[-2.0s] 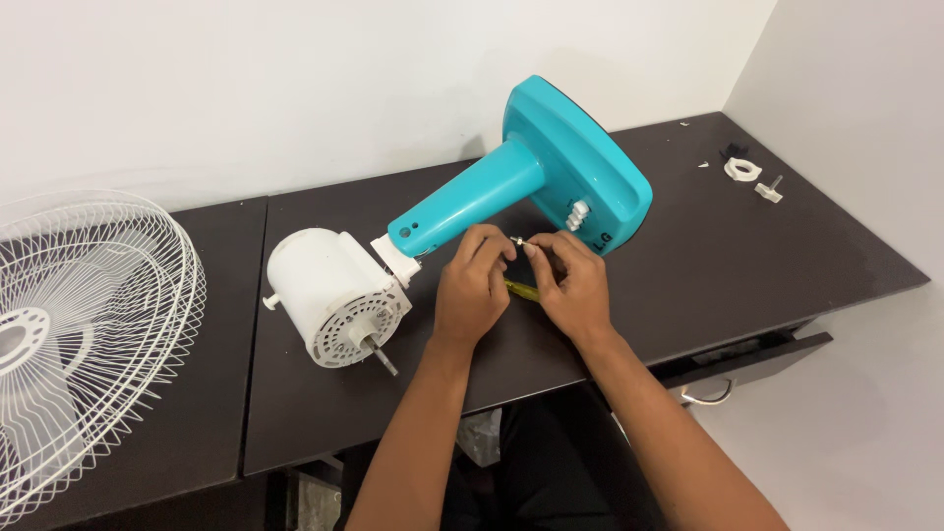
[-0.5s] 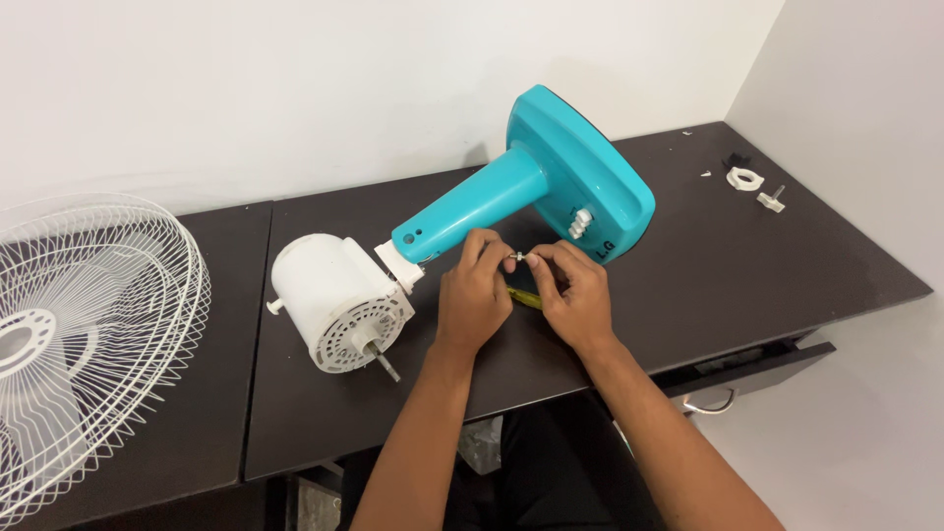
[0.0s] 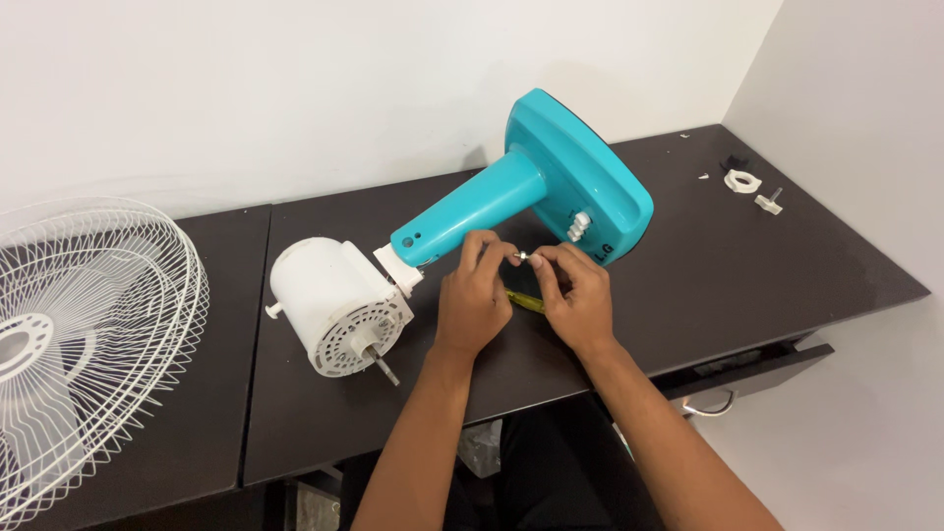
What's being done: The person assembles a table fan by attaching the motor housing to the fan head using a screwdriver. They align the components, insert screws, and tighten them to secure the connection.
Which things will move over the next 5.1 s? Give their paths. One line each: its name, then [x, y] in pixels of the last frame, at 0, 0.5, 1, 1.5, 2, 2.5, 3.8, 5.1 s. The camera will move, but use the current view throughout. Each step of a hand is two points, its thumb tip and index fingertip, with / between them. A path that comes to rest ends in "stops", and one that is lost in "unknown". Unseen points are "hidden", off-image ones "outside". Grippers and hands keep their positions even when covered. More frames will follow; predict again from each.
small metal bolt: [524, 257] [530, 264] [531, 266] [538, 264] [538, 263] [539, 264] [521, 275] [515, 286]
left hand: [493, 273]/[511, 257] [528, 265]/[519, 259] [522, 287]/[527, 265] [509, 290]/[527, 261] [511, 291]/[529, 264] [513, 287]/[529, 266] [510, 257]/[502, 277] [502, 257]/[493, 284]
right hand: [535, 258]/[534, 257] [537, 263]/[535, 260] [542, 263]/[537, 259] [547, 259]/[540, 256] [545, 257]/[538, 258] [546, 257]/[540, 257] [535, 277]/[533, 265] [529, 284]/[530, 282]

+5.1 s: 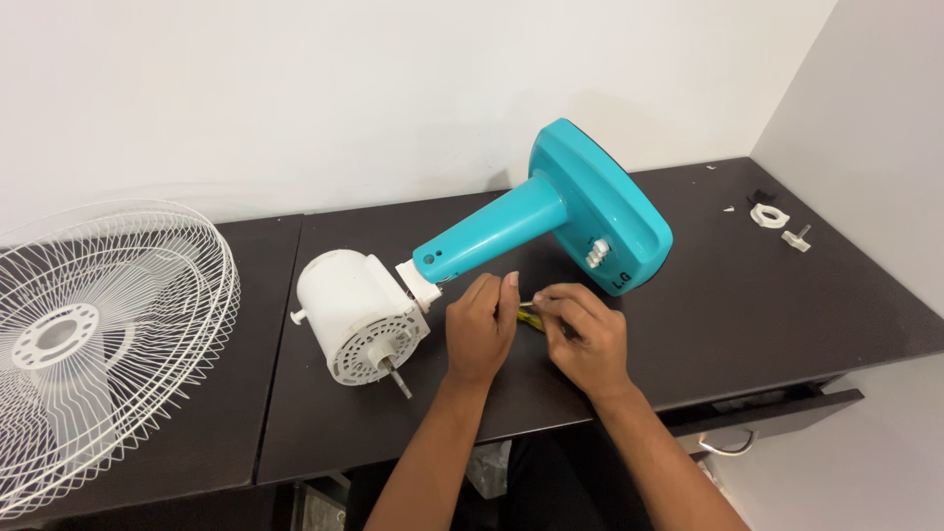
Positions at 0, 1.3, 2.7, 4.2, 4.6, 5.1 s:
small metal bolt: [527, 304] [447, 297] [450, 287] [453, 282] [453, 282] hidden
left hand: [516, 276]/[505, 301] [442, 252]/[443, 245] stops
right hand: [541, 303]/[542, 302] [452, 304]/[453, 296] [454, 277]/[450, 277] [460, 277]/[453, 282] [464, 277]/[456, 280] [454, 294]/[452, 290]

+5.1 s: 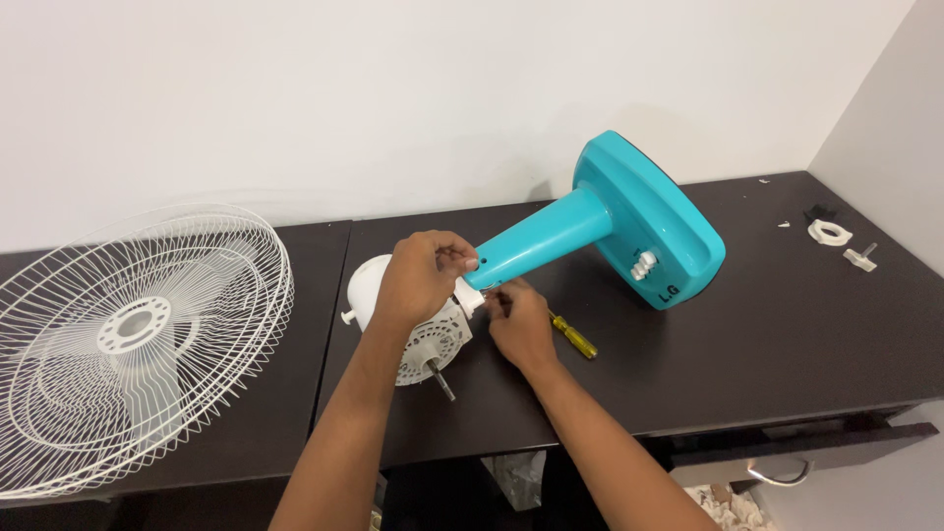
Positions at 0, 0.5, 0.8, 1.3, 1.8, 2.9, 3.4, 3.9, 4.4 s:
right hand: [489, 304]/[487, 299] [469, 332]/[461, 320] [470, 321]/[455, 298] [479, 317]/[480, 304] [508, 294]/[505, 293] [484, 292]/[477, 291] [485, 293]/[476, 288] [479, 294]/[474, 281] [486, 290]/[483, 273]

